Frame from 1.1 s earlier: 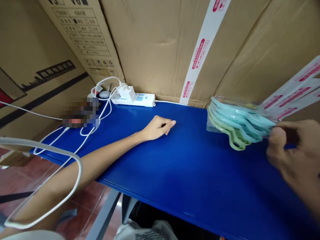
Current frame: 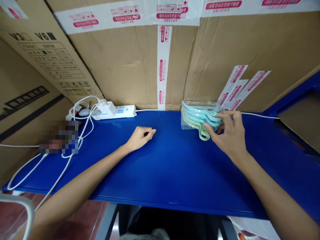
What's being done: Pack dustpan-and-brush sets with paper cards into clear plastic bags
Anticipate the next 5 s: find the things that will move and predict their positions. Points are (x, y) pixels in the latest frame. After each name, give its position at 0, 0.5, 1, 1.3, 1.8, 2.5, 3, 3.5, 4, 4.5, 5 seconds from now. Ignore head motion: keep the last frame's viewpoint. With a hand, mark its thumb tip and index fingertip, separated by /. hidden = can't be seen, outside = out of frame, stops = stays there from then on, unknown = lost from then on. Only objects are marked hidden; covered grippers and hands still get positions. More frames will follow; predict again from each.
light blue hand brushes: (201, 111) (198, 114) (198, 113) (199, 111) (199, 110) (185, 129) (177, 140) (206, 113) (183, 125) (178, 122) (202, 105)
light blue dustpans: (201, 115) (198, 118) (198, 118) (199, 116) (195, 117) (182, 134) (175, 144) (202, 116) (181, 128) (176, 125) (197, 109)
yellow-green paper cards: hidden hidden hidden hidden (179, 108) (163, 133) (156, 143) (144, 134) (162, 161) (162, 161) (172, 159)
clear plastic bags: (199, 117) (197, 119) (197, 119) (198, 117) (187, 122) (176, 142) (172, 147) (200, 123) (174, 133) (171, 127) (192, 114)
left hand: (155, 130)/(149, 140) (156, 131)/(149, 141) (156, 132)/(150, 141) (156, 132)/(150, 141) (148, 120)/(148, 122) (148, 121)/(148, 117) (154, 126)/(156, 127) (148, 122)/(146, 122) (145, 119)/(145, 115) (146, 121)/(144, 120) (165, 167)/(175, 145)
right hand: (204, 124)/(213, 117) (203, 124)/(209, 116) (203, 124)/(210, 117) (208, 121)/(215, 115) (219, 123)/(233, 117) (206, 133)/(218, 128) (201, 137)/(210, 133) (229, 117)/(249, 115) (206, 130)/(221, 126) (202, 132)/(218, 131) (220, 118)/(238, 120)

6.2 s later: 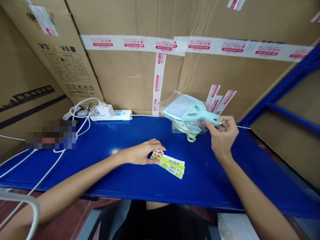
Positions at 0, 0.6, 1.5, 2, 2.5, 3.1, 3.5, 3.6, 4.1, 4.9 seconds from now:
light blue hand brushes: (189, 109) (189, 110) (192, 110) (193, 110) (195, 110) (196, 109) (196, 110) (195, 109) (195, 110) (155, 138)
light blue dustpans: (186, 112) (186, 113) (189, 113) (190, 113) (191, 113) (192, 112) (192, 113) (191, 113) (192, 113) (154, 141)
yellow-green paper cards: (169, 164) (173, 170) (174, 177) (193, 177) (197, 175) (199, 169) (201, 170) (201, 169) (200, 169) (195, 169)
clear plastic bags: (182, 116) (183, 117) (184, 117) (186, 116) (186, 117) (187, 116) (187, 116) (187, 116) (186, 116) (153, 146)
left hand: (159, 163)/(167, 152) (156, 168)/(168, 158) (163, 163)/(172, 164) (179, 162)/(198, 172) (197, 167)/(200, 173) (193, 190)/(199, 150) (197, 190)/(203, 151) (198, 177)/(201, 151) (196, 168)/(198, 154) (144, 127)/(147, 118)
right hand: (204, 120)/(218, 122) (204, 121)/(218, 122) (205, 121)/(219, 123) (207, 121)/(220, 123) (208, 121)/(221, 123) (207, 121)/(221, 123) (208, 121)/(221, 123) (208, 121)/(221, 123) (208, 121)/(221, 123) (174, 132)/(183, 123)

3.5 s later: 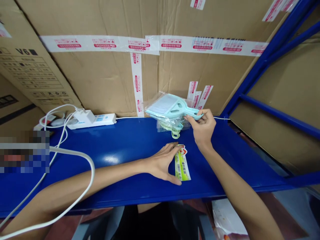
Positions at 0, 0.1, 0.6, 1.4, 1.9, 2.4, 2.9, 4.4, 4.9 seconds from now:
light blue hand brushes: (172, 107) (171, 106) (170, 106) (137, 139) (133, 131) (125, 139) (124, 138) (143, 141) (136, 146)
light blue dustpans: (169, 110) (168, 109) (168, 110) (135, 142) (132, 135) (123, 142) (123, 142) (143, 145) (138, 149)
yellow-green paper cards: (182, 164) (182, 163) (182, 164) (170, 166) stops
clear plastic bags: (167, 113) (166, 113) (167, 113) (113, 150) (113, 142) (113, 145) (114, 144) hidden (102, 112)
left hand: (181, 184)/(185, 146) (182, 171)/(184, 146) (180, 163)/(182, 149) (125, 129)/(129, 119) (122, 128)/(123, 120) (118, 121)/(119, 122) (114, 119)/(115, 121) (140, 139)/(138, 128) (106, 114)/(112, 114)
right hand: (186, 116)/(198, 116) (186, 116)/(197, 117) (186, 116)/(197, 117) (152, 131)/(161, 121) (147, 114)/(142, 113) (133, 117)/(134, 113) (137, 131)/(141, 132) unknown

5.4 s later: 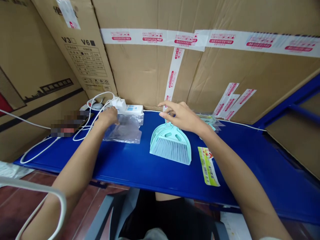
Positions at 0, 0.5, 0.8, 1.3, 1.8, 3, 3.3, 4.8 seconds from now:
light blue hand brushes: (171, 141) (171, 141) (172, 142) (170, 144) (177, 120) (176, 121) (166, 126) (199, 108)
light blue dustpans: (171, 144) (171, 144) (171, 144) (169, 146) (166, 135) (154, 129) (159, 136) (171, 139)
clear plastic bags: (124, 127) (114, 129) stops
left hand: (124, 119)/(119, 111) (134, 125)/(134, 115) (134, 125)/(133, 114) (161, 131)/(160, 131) (158, 121)/(159, 121) (152, 111)/(154, 116) (157, 114)/(160, 118) (155, 135)/(159, 128)
right hand: (161, 114)/(157, 109) (165, 117)/(162, 116) (168, 134)/(167, 132) (162, 139)/(163, 137) (166, 104)/(163, 113) (166, 113)/(167, 115) (159, 114)/(159, 119) (188, 96)/(195, 103)

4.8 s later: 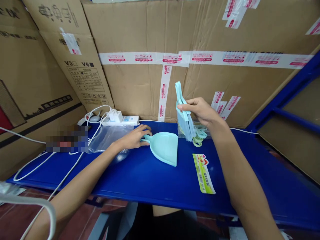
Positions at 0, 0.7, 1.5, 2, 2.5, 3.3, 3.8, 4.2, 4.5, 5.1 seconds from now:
light blue hand brushes: (185, 117) (162, 119) (173, 131) (172, 129) (172, 129) stops
light blue dustpans: (164, 147) (152, 127) (150, 128) (150, 124) stops
left hand: (150, 143)/(153, 137) (146, 136)/(144, 131) (152, 144)/(150, 137) (152, 141)/(147, 138) (153, 141)/(149, 133) (152, 141)/(151, 130) (152, 140)/(152, 131) (151, 141)/(152, 131) (151, 140)/(152, 132) (150, 129)/(149, 125)
right hand: (175, 106)/(183, 112) (166, 130)/(168, 126) (185, 141)/(180, 134) (184, 135)/(178, 132) (184, 130)/(178, 130) (176, 143)/(172, 142) (173, 142)/(172, 141) (174, 143)/(170, 138) (200, 127)/(202, 124) (209, 129)/(211, 129)

